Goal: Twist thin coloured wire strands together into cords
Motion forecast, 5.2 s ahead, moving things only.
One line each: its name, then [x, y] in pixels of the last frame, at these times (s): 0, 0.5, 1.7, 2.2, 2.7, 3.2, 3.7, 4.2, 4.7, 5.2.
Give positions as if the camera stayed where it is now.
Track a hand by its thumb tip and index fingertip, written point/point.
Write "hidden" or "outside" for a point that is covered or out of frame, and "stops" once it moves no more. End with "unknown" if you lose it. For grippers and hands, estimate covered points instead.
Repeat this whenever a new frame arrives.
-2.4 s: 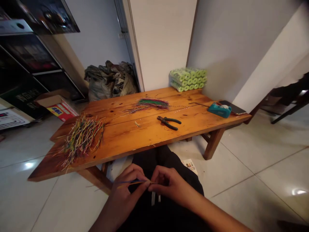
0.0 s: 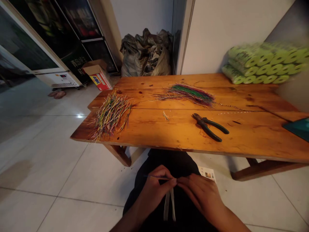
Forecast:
yellow and blue wire strand bunch: [169, 179] [171, 170] [103, 122] hidden hidden hidden hidden hidden hidden hidden
white, red and purple wire strand bunch: hidden hidden hidden hidden hidden hidden [220, 89] [198, 113] [173, 121] [169, 125]
left hand: [175, 178]/[172, 184] [173, 174]/[175, 178] [123, 127]/[114, 130] [165, 171]/[165, 175] [135, 134]/[131, 124] [150, 169]/[151, 158] [164, 174]/[167, 165] [189, 130]/[196, 131] [177, 118]/[183, 118] [175, 126]/[181, 130]
right hand: [184, 186]/[177, 181] [173, 178]/[172, 191] [215, 174]/[212, 177] [173, 176]/[168, 175] [194, 125]/[189, 126] [201, 101]/[203, 98] [226, 88]/[227, 89] [217, 122]/[213, 121] [180, 141]/[177, 138] [184, 157]/[180, 157]

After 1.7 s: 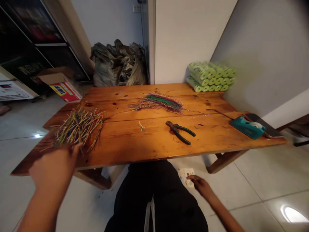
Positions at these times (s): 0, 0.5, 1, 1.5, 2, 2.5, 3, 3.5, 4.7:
white, red and purple wire strand bunch: hidden hidden hidden hidden [184, 99] [167, 123] [147, 134] [143, 138] [149, 160]
left hand: [90, 148]/[79, 154] [144, 186]/[145, 190] [108, 152]/[103, 141] [126, 190]/[126, 177] [140, 192]/[143, 181] [161, 140]/[168, 139] [151, 129]/[155, 129] [149, 138]/[154, 141] [151, 161]/[157, 172]
right hand: [191, 175]/[190, 178] [153, 189]/[148, 190] [166, 134]/[163, 135] [172, 110]/[173, 106] [188, 98]/[189, 99] [182, 130]/[179, 129] [154, 152]/[151, 150] [159, 168]/[157, 169] [153, 155]/[152, 156]

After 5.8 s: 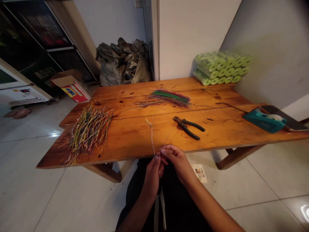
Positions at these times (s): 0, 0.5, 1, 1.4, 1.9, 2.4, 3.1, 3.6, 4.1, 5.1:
white, red and purple wire strand bunch: [156, 155] [156, 156] [159, 159] [160, 159] [161, 157] [161, 157] [161, 157] [159, 156] [155, 175] [150, 163]
left hand: [158, 156]/[164, 165] [161, 157]/[167, 167] [162, 159]/[169, 170] [164, 160]/[164, 177] [162, 159]/[164, 178] [164, 157]/[167, 178] [156, 149]/[157, 145] [157, 150]/[154, 151] [155, 174]/[157, 177] [150, 160]/[151, 160]
right hand: [162, 149]/[162, 151] [162, 150]/[162, 150] [160, 153]/[159, 153] [159, 152]/[156, 155] [163, 148]/[158, 151] [163, 149]/[157, 156] [162, 154]/[158, 161] [161, 158]/[156, 167] [158, 179]/[158, 191] [159, 170]/[157, 181]

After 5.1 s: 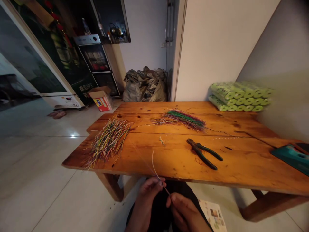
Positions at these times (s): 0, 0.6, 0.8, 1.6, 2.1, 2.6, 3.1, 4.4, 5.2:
white, red and purple wire strand bunch: [162, 184] [169, 182] [174, 185] [178, 188] [180, 194] [181, 192] [178, 191] [176, 183] [162, 174]
left hand: [162, 181]/[163, 181] [170, 178]/[171, 176] [176, 180]/[178, 179] [182, 190]/[184, 189] [186, 197]/[188, 196] [186, 197]/[188, 197] [182, 194]/[184, 195] [172, 195]/[176, 194] [159, 172]/[163, 172]
right hand: [171, 195]/[167, 207] [180, 168]/[174, 167] [175, 158]/[172, 159] [179, 154]/[173, 156] [176, 165]/[175, 169] [182, 149]/[180, 150] [181, 152]/[171, 145] [174, 155]/[168, 159] [165, 179]/[163, 189]

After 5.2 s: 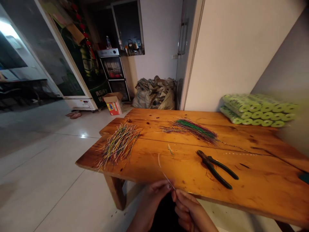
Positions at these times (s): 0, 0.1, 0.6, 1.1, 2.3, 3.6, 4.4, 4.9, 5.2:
white, red and purple wire strand bunch: [172, 186] [170, 188] [156, 183] [159, 178] [174, 182] [176, 198] [172, 192] stops
short pale wire tie: hidden hidden hidden hidden [174, 179] [177, 194] [176, 191] [177, 193] [178, 194]
left hand: [169, 184]/[173, 185] [169, 183]/[172, 190] [154, 180]/[156, 181] [157, 174]/[159, 175] [172, 180]/[173, 182] [175, 200]/[173, 195] [171, 190]/[173, 191] [176, 189]/[174, 192] [176, 190]/[176, 193]
right hand: [176, 192]/[173, 203] [174, 189]/[170, 201] [171, 160]/[170, 153] [175, 192]/[169, 183] [177, 175]/[176, 178] [176, 195]/[175, 187] [176, 193]/[175, 183] [182, 196]/[173, 186] [183, 195]/[176, 192]

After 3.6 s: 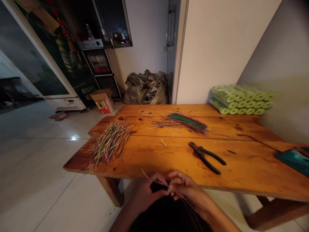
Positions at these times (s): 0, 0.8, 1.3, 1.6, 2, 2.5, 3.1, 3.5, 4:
white, red and purple wire strand bunch: [170, 188] [166, 182] [167, 181] [166, 181] [168, 185] [167, 184] [167, 184] [168, 188] [165, 190]
left hand: [168, 190]/[167, 185] [165, 181]/[166, 182] [169, 180]/[168, 183] [169, 181]/[169, 183] [168, 186]/[168, 185] [165, 183]/[166, 182] [167, 184]/[169, 183] [164, 185]/[167, 185] [164, 188]/[167, 186]
right hand: [169, 186]/[169, 177] [169, 184]/[169, 174] [175, 185]/[166, 177] [176, 184]/[170, 182] [175, 186]/[173, 179] [176, 186]/[175, 180] [176, 186]/[173, 181] [172, 181]/[172, 188] [173, 190]/[169, 191]

